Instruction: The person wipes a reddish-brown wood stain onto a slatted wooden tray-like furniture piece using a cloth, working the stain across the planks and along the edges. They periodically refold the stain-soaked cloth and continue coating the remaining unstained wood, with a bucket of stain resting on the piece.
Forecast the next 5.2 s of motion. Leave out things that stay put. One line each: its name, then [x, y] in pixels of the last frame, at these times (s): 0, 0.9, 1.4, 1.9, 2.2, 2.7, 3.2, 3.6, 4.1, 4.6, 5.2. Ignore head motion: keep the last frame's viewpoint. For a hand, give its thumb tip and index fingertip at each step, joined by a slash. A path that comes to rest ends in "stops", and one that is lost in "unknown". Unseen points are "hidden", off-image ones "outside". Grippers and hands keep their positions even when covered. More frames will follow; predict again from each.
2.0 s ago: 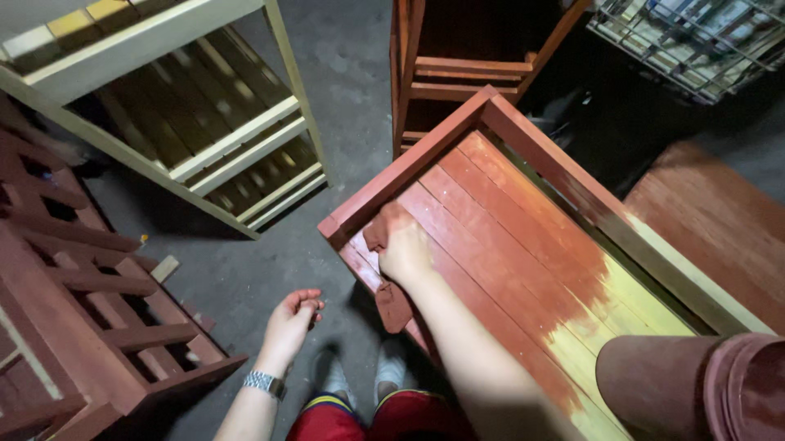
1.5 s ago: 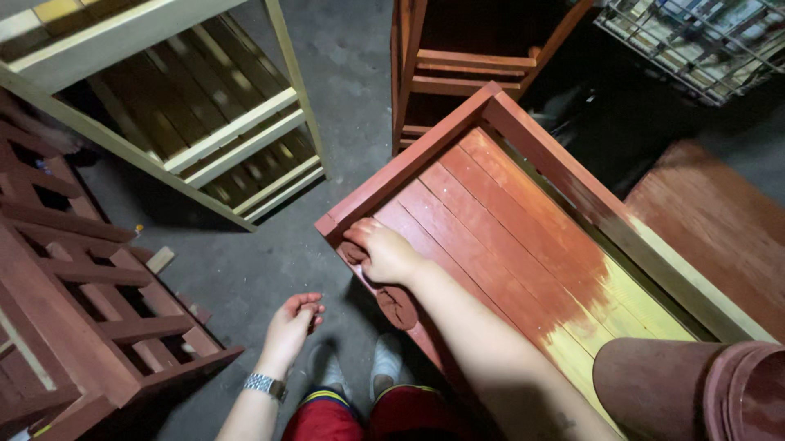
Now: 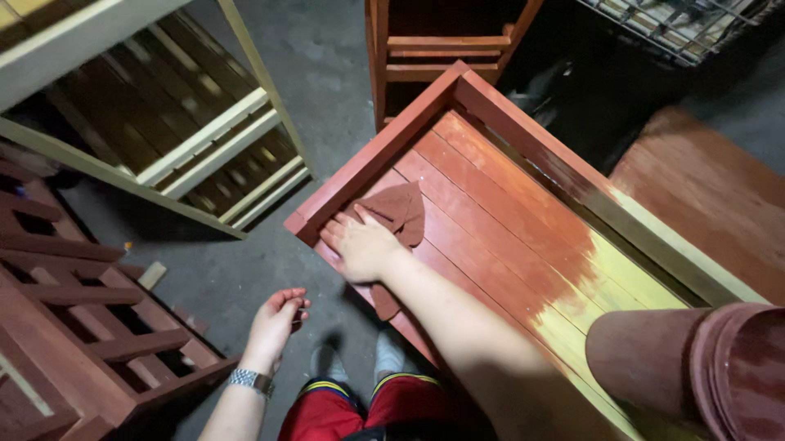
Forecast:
stain-soaked brown cloth: [390, 223] [387, 230] [386, 217] [389, 238] [358, 246] [352, 253] [351, 253] [363, 256] stops
left hand: [298, 300]/[305, 292] [279, 313]/[287, 305] [303, 308]/[310, 301] [295, 304]/[303, 298] [293, 283]/[294, 270] [300, 298]/[305, 288] [303, 271]/[302, 257] [303, 279]/[307, 269] [299, 285]/[304, 276] [296, 255]/[293, 254] [301, 261]/[295, 245]
right hand: [339, 262]/[326, 231] [358, 264]/[336, 245] [336, 240]/[325, 233] [375, 220]/[362, 198] [345, 241]/[344, 223] [319, 246]/[317, 232] [321, 243]/[321, 236] [358, 264]/[338, 239] [342, 253]/[343, 239] [326, 237]/[328, 224] [325, 250]/[328, 219]

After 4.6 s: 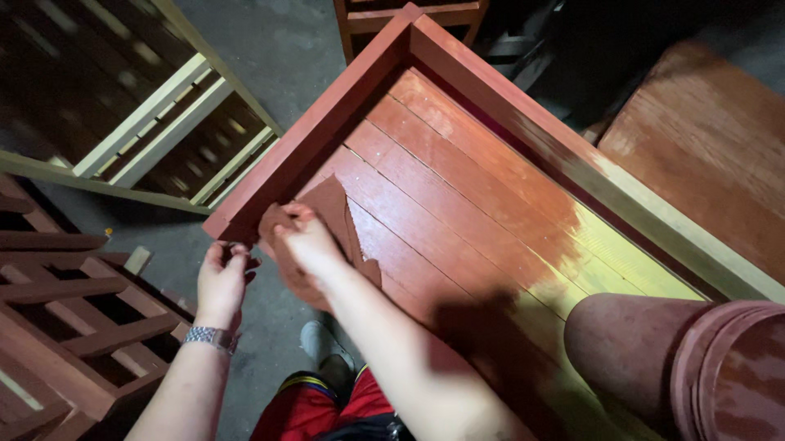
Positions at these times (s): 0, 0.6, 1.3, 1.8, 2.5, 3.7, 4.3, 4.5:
stain-soaked brown cloth: [319, 241] [316, 246] [319, 246] [317, 253] [323, 238] [353, 197] [364, 253] [346, 248]
left hand: [244, 249]/[243, 248] [251, 255]/[246, 237] [252, 255]/[245, 235] [255, 259]/[244, 241] [253, 275]/[260, 265] [255, 280]/[263, 270] [280, 278]/[288, 264] [290, 288]/[291, 260]
right hand: [278, 227]/[281, 211] [275, 243]/[279, 207] [273, 236]/[269, 224] [307, 238]/[305, 203] [278, 253]/[263, 216] [305, 212]/[297, 204] [382, 237]/[363, 195] [331, 287]/[320, 233]

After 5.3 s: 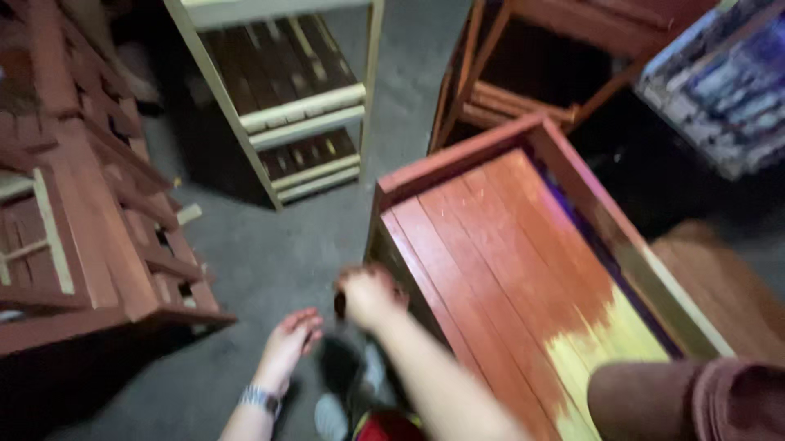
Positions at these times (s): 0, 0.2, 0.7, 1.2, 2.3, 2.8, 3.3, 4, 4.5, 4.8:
stain-soaked brown cloth: [365, 289] [324, 338] [350, 292] [359, 211] [368, 194] [338, 197] [370, 169] [345, 173] [431, 241] [484, 271]
left hand: [312, 322]/[316, 311] [298, 321]/[296, 304] [332, 267]/[352, 261] [367, 203]/[373, 212] [370, 185]/[377, 195] [343, 190]/[348, 196] [366, 167]/[373, 163] [343, 181]/[355, 162] [407, 246]/[427, 220] [432, 268]/[443, 247]
right hand: [354, 307]/[347, 295] [346, 310]/[331, 286] [385, 269]/[385, 239] [421, 203]/[416, 162] [423, 234]/[425, 204] [439, 256]/[443, 224] [422, 257]/[424, 229] [420, 245]/[421, 237] [453, 256]/[456, 246] [520, 280]/[518, 268]

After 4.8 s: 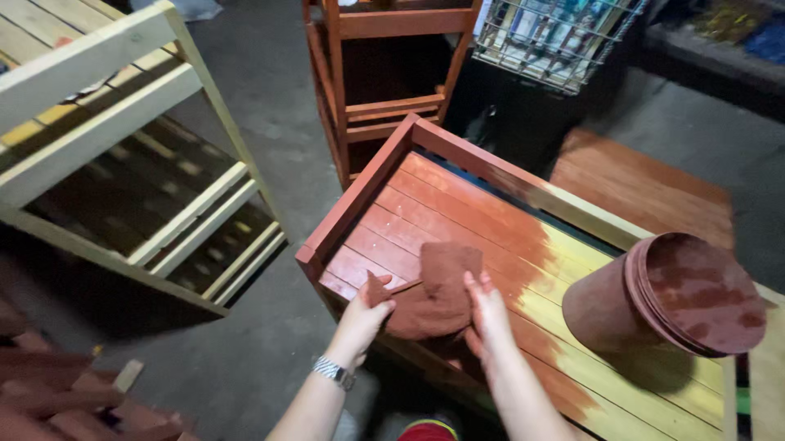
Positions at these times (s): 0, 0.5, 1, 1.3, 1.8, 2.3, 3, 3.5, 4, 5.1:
stain-soaked brown cloth: [432, 294] [516, 278] [470, 340] [490, 337] [528, 359] [528, 359] [528, 359] [489, 339] [477, 330] [659, 401]
stain bucket: [665, 300] [665, 300] [665, 300] [665, 300] [665, 300] [646, 287] [528, 225] [393, 195] [382, 203] [366, 210]
left hand: [390, 307]/[390, 280] [445, 311]/[444, 299] [418, 348]/[403, 333] [434, 334]/[423, 319] [577, 323]/[573, 314] [633, 287]/[599, 274] [505, 244]/[477, 236] [373, 218]/[349, 218] [360, 218]/[336, 217] [593, 426]/[582, 401]
right hand: [468, 275]/[462, 262] [509, 267]/[508, 242] [494, 344]/[482, 324] [517, 329]/[509, 319] [631, 327]/[624, 317] [695, 297]/[698, 285] [611, 260]/[607, 232] [477, 310]/[469, 288] [432, 353]/[438, 308] [577, 407]/[565, 370]

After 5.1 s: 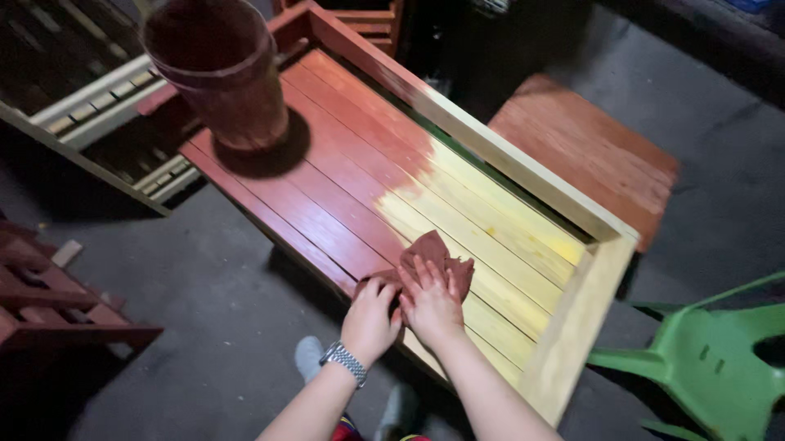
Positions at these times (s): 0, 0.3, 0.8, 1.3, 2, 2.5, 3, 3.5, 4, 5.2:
stain-soaked brown cloth: [423, 272] [442, 295] [432, 283] [431, 272] [476, 296] [456, 258] [406, 195] [437, 207] [516, 234] [427, 140]
left hand: [398, 311]/[395, 288] [422, 326]/[415, 296] [427, 322]/[411, 283] [424, 303]/[396, 271] [466, 313]/[432, 279] [440, 278]/[416, 250] [389, 219]/[362, 201] [416, 231]/[387, 211] [507, 270]/[473, 242] [413, 167]/[391, 146]
right hand: [402, 301]/[401, 268] [425, 316]/[428, 270] [423, 308]/[434, 263] [414, 293]/[413, 252] [465, 288]/[462, 253] [440, 271]/[423, 245] [388, 213]/[371, 190] [416, 221]/[400, 199] [500, 258]/[481, 226] [410, 164]/[406, 138]

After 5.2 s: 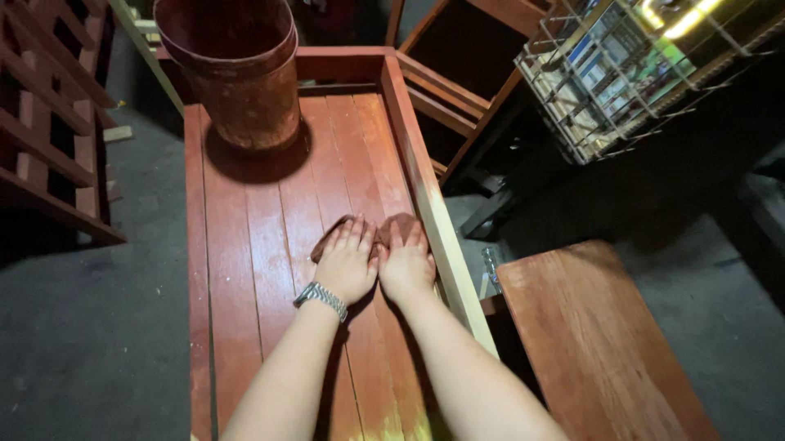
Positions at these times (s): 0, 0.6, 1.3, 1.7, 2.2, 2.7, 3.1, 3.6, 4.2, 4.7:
stain-soaked brown cloth: [374, 243] [407, 335] outside outside [419, 384] [408, 287] [394, 225] [408, 290] [450, 420] [387, 389]
left hand: [377, 256]/[370, 221] [409, 367]/[410, 319] [394, 414]/[392, 386] [413, 395]/[423, 387] [332, 383]/[324, 326] [321, 416]/[312, 319] [322, 413]/[311, 318] [322, 411]/[313, 317] [324, 406]/[313, 317] [315, 362]/[309, 318]
right hand: [379, 251]/[396, 224] [414, 352]/[444, 316] [433, 430]/[441, 402] [499, 419]/[494, 391] [385, 412]/[417, 355] [385, 303]/[418, 267] [375, 239]/[405, 206] [394, 317]/[418, 276] [452, 419]/[440, 394] [347, 433]/[376, 358]

